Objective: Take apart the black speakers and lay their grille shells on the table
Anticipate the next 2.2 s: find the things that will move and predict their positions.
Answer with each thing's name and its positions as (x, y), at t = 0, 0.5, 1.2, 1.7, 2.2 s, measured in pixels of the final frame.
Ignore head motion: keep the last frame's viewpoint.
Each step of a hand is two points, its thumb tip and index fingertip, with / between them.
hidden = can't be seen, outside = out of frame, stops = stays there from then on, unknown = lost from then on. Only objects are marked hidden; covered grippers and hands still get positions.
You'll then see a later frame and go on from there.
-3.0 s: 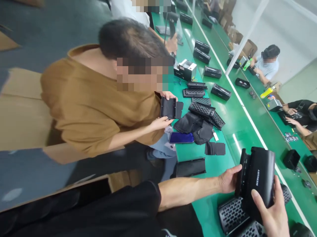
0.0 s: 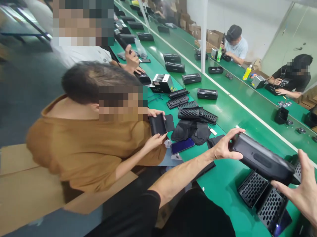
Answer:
black speaker body: (263, 158) (258, 160) (251, 163) (260, 155) (266, 149)
black perforated grille shell: (258, 169) (252, 172) (251, 158) (260, 152) (268, 148)
black perforated grille shell: (206, 169) (206, 169) (206, 169) (208, 168) (219, 170)
left hand: (244, 160)/(246, 132) (240, 150)/(241, 136) (236, 152)/(234, 139) (209, 160)/(209, 158) (219, 156)/(216, 162)
right hand: (268, 176)/(291, 149) (272, 174)/(273, 163) (264, 162)/(261, 162) unknown

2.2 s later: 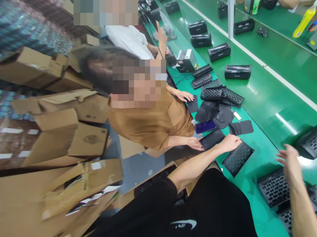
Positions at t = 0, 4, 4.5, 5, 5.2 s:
black speaker body: (238, 72) (288, 218) (288, 217) (288, 216) (289, 214)
black perforated grille shell: (238, 158) (246, 170) (245, 172) stops
left hand: (240, 143)/(237, 149) (248, 173)/(248, 163) (249, 174)/(247, 165) (245, 176)/(246, 165) (246, 177)/(246, 166)
right hand: (278, 145)/(277, 144) (307, 218)/(308, 208) unknown

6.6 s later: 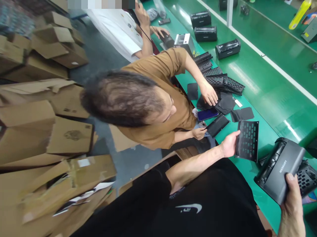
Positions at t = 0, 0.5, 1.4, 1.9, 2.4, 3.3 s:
black speaker body: (280, 171) (291, 169) (277, 133) (278, 136) (282, 122) (271, 137)
black perforated grille shell: (247, 140) (250, 138) (260, 137) (263, 132) (267, 126) (272, 139)
left hand: (242, 132)/(248, 134) (241, 125)/(253, 133) (257, 118)/(280, 129) (265, 119)/(278, 133) (267, 112)/(271, 105) (250, 124)/(253, 128)
right hand: (285, 171)/(286, 164) (295, 168)/(307, 158) (271, 127)/(306, 118) (273, 129)/(303, 122) unknown

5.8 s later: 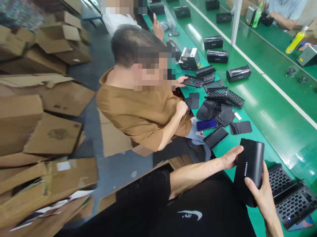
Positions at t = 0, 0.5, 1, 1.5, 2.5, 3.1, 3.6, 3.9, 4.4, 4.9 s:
black speaker body: (249, 171) (246, 167) (247, 165) (246, 167) (259, 143) (256, 145) stops
black perforated grille shell: hidden hidden hidden hidden hidden (240, 154) (243, 157) (243, 158) (243, 160) (242, 161)
right hand: (246, 176)/(262, 162) (242, 174)/(264, 168) (242, 174)/(271, 170) (245, 176)/(271, 170) (251, 149)/(273, 146) (240, 173)/(241, 179) (239, 175)/(239, 181) (239, 177)/(240, 182) (241, 175)/(239, 183) (242, 174)/(240, 180)

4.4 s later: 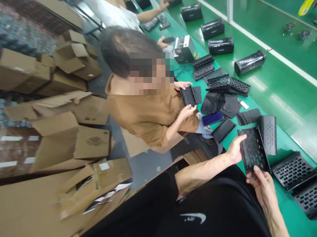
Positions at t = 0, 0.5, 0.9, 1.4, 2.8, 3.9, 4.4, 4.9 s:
black perforated grille shell: (254, 151) (253, 152) (253, 152) (253, 151) (252, 150) (252, 147) stops
left hand: (248, 136)/(255, 140) (252, 143)/(249, 139) (251, 144)/(248, 139) (249, 144)/(248, 138) (247, 133)/(247, 137) (250, 137)/(247, 137) (247, 138)/(245, 136) (247, 138)/(246, 136)
right hand: (254, 167)/(252, 174) (255, 166)/(253, 171) (254, 166)/(252, 173) (254, 166)/(251, 172) (253, 164)/(250, 175) (253, 163)/(253, 167) (247, 162)/(247, 168) (246, 164)/(247, 172)

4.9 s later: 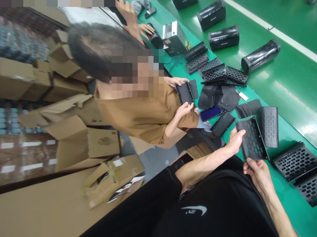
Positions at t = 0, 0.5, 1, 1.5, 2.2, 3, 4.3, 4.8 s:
black speaker body: (269, 126) (269, 126) (269, 126) (269, 126) (286, 132) (285, 152) (301, 134) (298, 142)
black perforated grille shell: (252, 139) (252, 139) (252, 139) (247, 135) (245, 134) (262, 139) (281, 137) (281, 146)
left hand: (247, 131)/(245, 129) (247, 131)/(245, 129) (248, 128)/(246, 128) (235, 118)/(250, 126) (234, 119)/(247, 125) (260, 117)/(278, 132) (285, 109)/(284, 101) (281, 127)/(284, 102)
right hand: (245, 158)/(247, 165) (249, 157)/(250, 165) (249, 158)/(250, 163) (272, 138)/(283, 136) (293, 138)/(291, 134) (288, 158)/(315, 141) (288, 151)/outside (315, 160)/outside

